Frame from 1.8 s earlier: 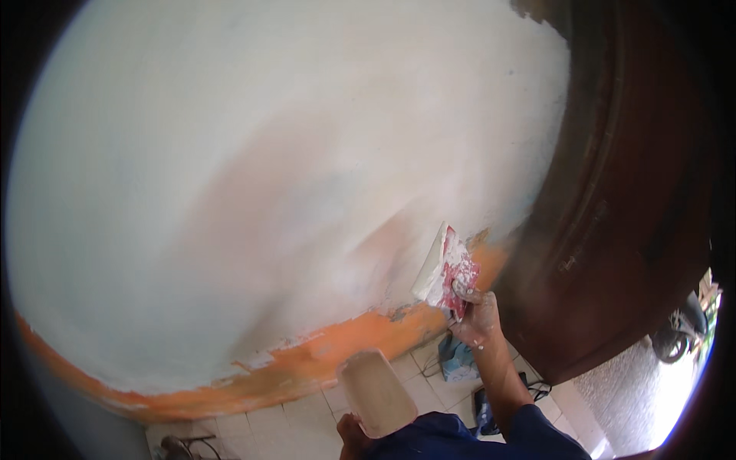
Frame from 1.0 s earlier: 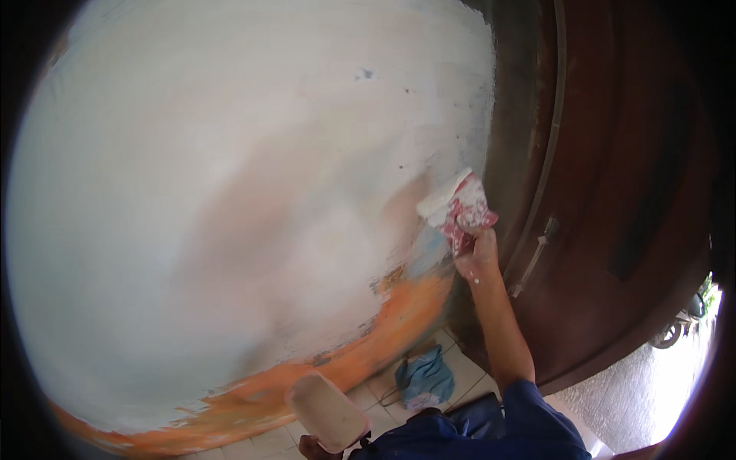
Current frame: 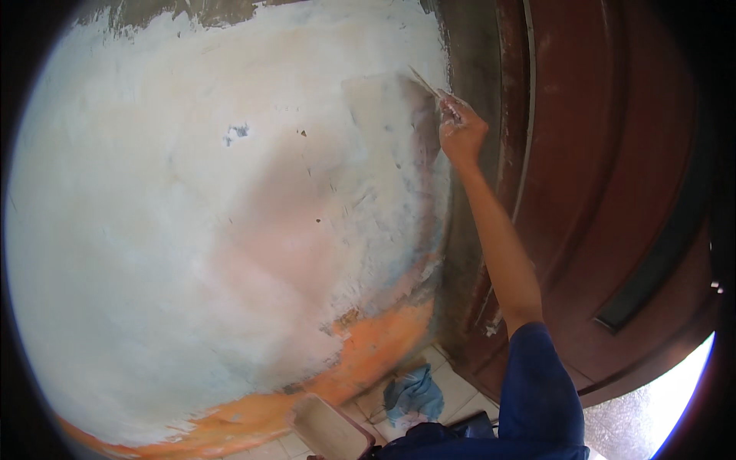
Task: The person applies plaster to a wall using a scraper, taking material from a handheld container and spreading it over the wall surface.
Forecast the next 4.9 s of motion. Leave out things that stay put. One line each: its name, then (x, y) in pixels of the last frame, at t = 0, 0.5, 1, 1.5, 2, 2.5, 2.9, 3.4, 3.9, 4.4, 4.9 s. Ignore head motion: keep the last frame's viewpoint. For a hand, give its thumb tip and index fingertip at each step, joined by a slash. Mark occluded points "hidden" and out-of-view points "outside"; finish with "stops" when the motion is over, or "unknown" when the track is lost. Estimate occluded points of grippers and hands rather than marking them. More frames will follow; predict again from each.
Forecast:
red plaster scraper: (437, 97) (436, 107) (440, 73) (444, 146) (454, 130) (446, 72) (444, 163) (435, 109) (440, 57) (452, 74) (452, 93)
pink plastic plaster container: (330, 429) (347, 345) (334, 342) (344, 348) (351, 348) (342, 352) (344, 347) (348, 354) stops
left hand: (318, 457)/(322, 445) (330, 368)/(336, 359) (322, 366)/(324, 357) (334, 371)/(335, 359) (340, 370)/(341, 359) (337, 377)/(333, 369) (332, 373)/(335, 362) (332, 375)/(336, 366) (340, 383)/(336, 375) (329, 374)/(334, 365) (332, 378)/(337, 370)
right hand: (448, 113)/(446, 99) (444, 122)/(442, 109) (445, 95)/(444, 79) (449, 162)/(452, 146) (451, 145)/(453, 134) (448, 91)/(451, 80) (447, 176)/(446, 165) (437, 129)/(436, 117) (443, 77)/(443, 64) (454, 92)/(454, 79) (459, 110)/(457, 94)

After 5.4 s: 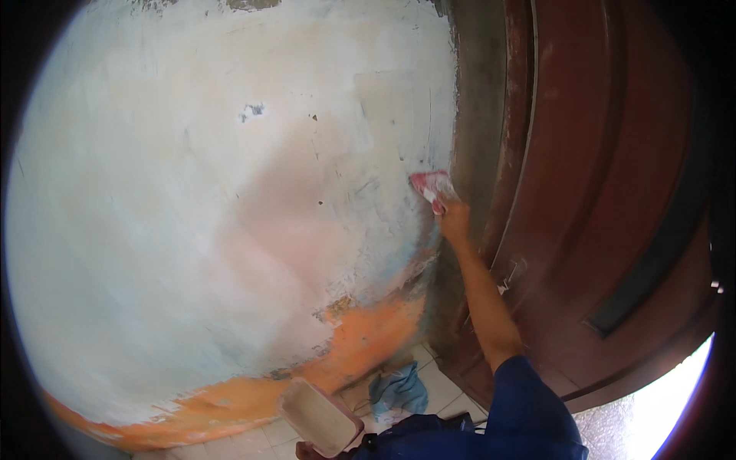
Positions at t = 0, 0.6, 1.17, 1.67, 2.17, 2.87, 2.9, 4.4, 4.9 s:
red plaster scraper: (434, 189) (426, 166) (434, 111) (449, 136) (423, 226) (445, 179) (446, 170) (463, 109) (417, 219)
pink plastic plaster container: (321, 416) (320, 420) (321, 417) (316, 420) (317, 418) (321, 412) (321, 412) (307, 423) (302, 407)
left hand: (308, 441)/(313, 430) (307, 444)/(310, 431) (308, 441)/(310, 428) (301, 446)/(306, 433) (309, 443)/(310, 438) (332, 432)/(319, 434) (333, 432)/(320, 433) (293, 442)/(297, 429) (279, 435)/(286, 427)
right hand: (440, 202)/(437, 188) (427, 194)/(425, 174) (434, 142)/(433, 127) (445, 168)/(447, 150) (431, 243)/(430, 228) (443, 207)/(441, 187) (446, 196)/(446, 176) (464, 134)/(464, 115) (432, 224)/(429, 216)

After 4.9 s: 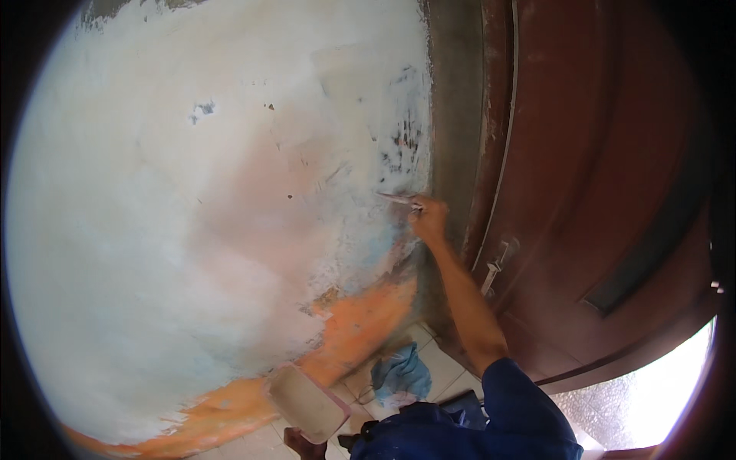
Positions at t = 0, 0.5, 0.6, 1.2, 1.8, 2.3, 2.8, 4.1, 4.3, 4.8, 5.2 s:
red plaster scraper: (403, 201) (407, 137) (401, 184) (400, 95) (440, 72) (397, 209) (406, 153) (431, 151) (408, 160) (446, 144) (399, 190)
pink plastic plaster container: (307, 404) (311, 417) (308, 416) (310, 419) (305, 418) (306, 406) (307, 420) (304, 420) (300, 427) (293, 421) (294, 420)
left hand: (288, 434)/(294, 426) (306, 440)/(307, 425) (300, 441)/(301, 426) (302, 441)/(301, 427) (296, 442)/(296, 428) (295, 432)/(298, 417) (300, 443)/(300, 430) (298, 443)/(296, 428) (300, 448)/(299, 433) (291, 446)/(290, 429) (296, 443)/(291, 428)
right hand: (418, 205)/(415, 197) (401, 161)/(404, 151) (404, 203)/(405, 196) (402, 121)/(407, 109) (439, 100)/(447, 84) (410, 216)/(409, 203) (405, 177)/(407, 167) (434, 177)/(437, 169) (404, 183)/(407, 173) (443, 171)/(449, 162) (393, 212)/(398, 203)

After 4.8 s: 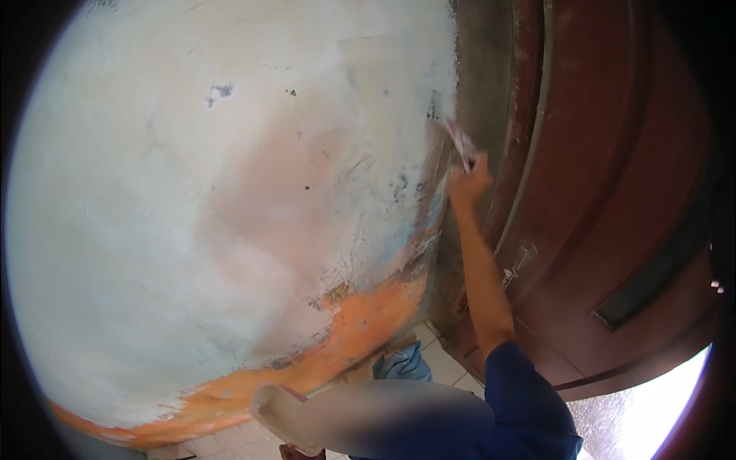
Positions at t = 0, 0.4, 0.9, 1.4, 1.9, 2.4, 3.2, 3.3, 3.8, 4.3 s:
red plaster scraper: (461, 143) (410, 187) (429, 141) (409, 227) (364, 276) (375, 258) (395, 237) (396, 242) (388, 246) (396, 279)
pink plastic plaster container: (292, 419) (293, 417) (296, 413) (293, 418) (293, 416) (291, 422) (292, 420) (291, 419) (293, 435) (285, 432)
left hand: (289, 443)/(288, 426) (294, 440)/(289, 425) (302, 437)/(292, 419) (292, 441)/(286, 424) (288, 439)/(286, 420) (281, 439)/(292, 433) (283, 439)/(294, 437) (281, 438)/(294, 434) (289, 456)/(294, 448) (287, 456)/(283, 440)
right hand: (457, 170)/(463, 161) (404, 210)/(409, 200) (427, 170)/(435, 161) (412, 246)/(420, 234) (374, 288)/(374, 276) (375, 278)/(377, 264) (402, 233)/(399, 227) (407, 246)/(405, 239) (389, 255)/(388, 253) (402, 285)/(401, 284)

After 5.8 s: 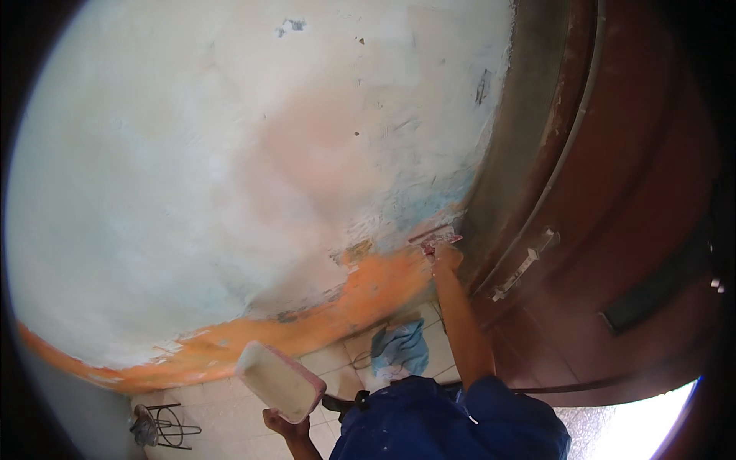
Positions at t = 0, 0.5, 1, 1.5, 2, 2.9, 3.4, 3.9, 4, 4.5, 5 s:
red plaster scraper: (436, 240) (424, 192) (428, 255) (377, 320) (372, 329) (361, 342) (377, 340) (376, 340) (387, 332) (392, 325) (375, 337)
pink plastic plaster container: (281, 382) (288, 385) (304, 386) (350, 354) (359, 351) (365, 356) stops
left hand: (278, 409)/(278, 389) (277, 408)/(285, 390) (294, 407)/(301, 398) (341, 386)/(335, 349) (364, 384)/(341, 350) (366, 388)/(344, 353) (365, 387)/(347, 348) (361, 390)/(342, 352) (360, 389)/(343, 351) (369, 384)/(348, 348) (371, 386)/(345, 352)
right hand: (435, 238)/(434, 239) (424, 183)/(422, 186) (439, 269)/(439, 260) (383, 329)/(385, 316) (383, 357)/(379, 331) (369, 350)/(370, 339) (394, 353)/(391, 341) (389, 350)/(390, 340) (396, 339)/(398, 330) (403, 332)/(405, 325) (385, 355)/(384, 339)

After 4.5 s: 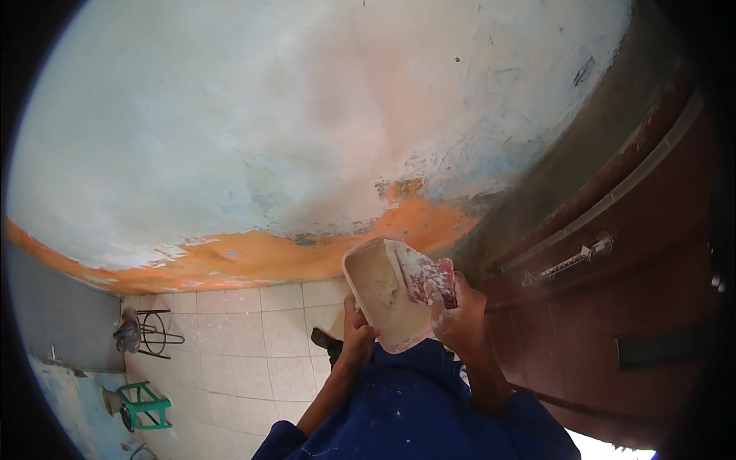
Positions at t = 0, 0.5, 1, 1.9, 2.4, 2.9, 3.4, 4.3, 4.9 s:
red plaster scraper: (423, 276) (398, 284) (405, 297) (428, 287) (437, 278) (466, 232) (532, 81) (486, 60) (490, 43)
pink plastic plaster container: (388, 296) (381, 297) (387, 296) (387, 295) (388, 291) (401, 270) (394, 275) (369, 291) (367, 295)
left hand: (376, 333)/(363, 287) (377, 336)/(358, 290) (382, 333)/(358, 290) (376, 332)/(363, 291) (368, 320)/(371, 291) (376, 295)/(395, 277) (372, 299)/(388, 282) (346, 313)/(359, 295) (367, 329)/(364, 304)
right hand: (433, 288)/(437, 280) (403, 307)/(408, 288) (410, 321)/(411, 302) (432, 301)/(437, 290) (449, 295)/(445, 272) (474, 255)/(472, 227) (513, 109)/(524, 93) (485, 98)/(488, 72) (498, 86)/(496, 54)

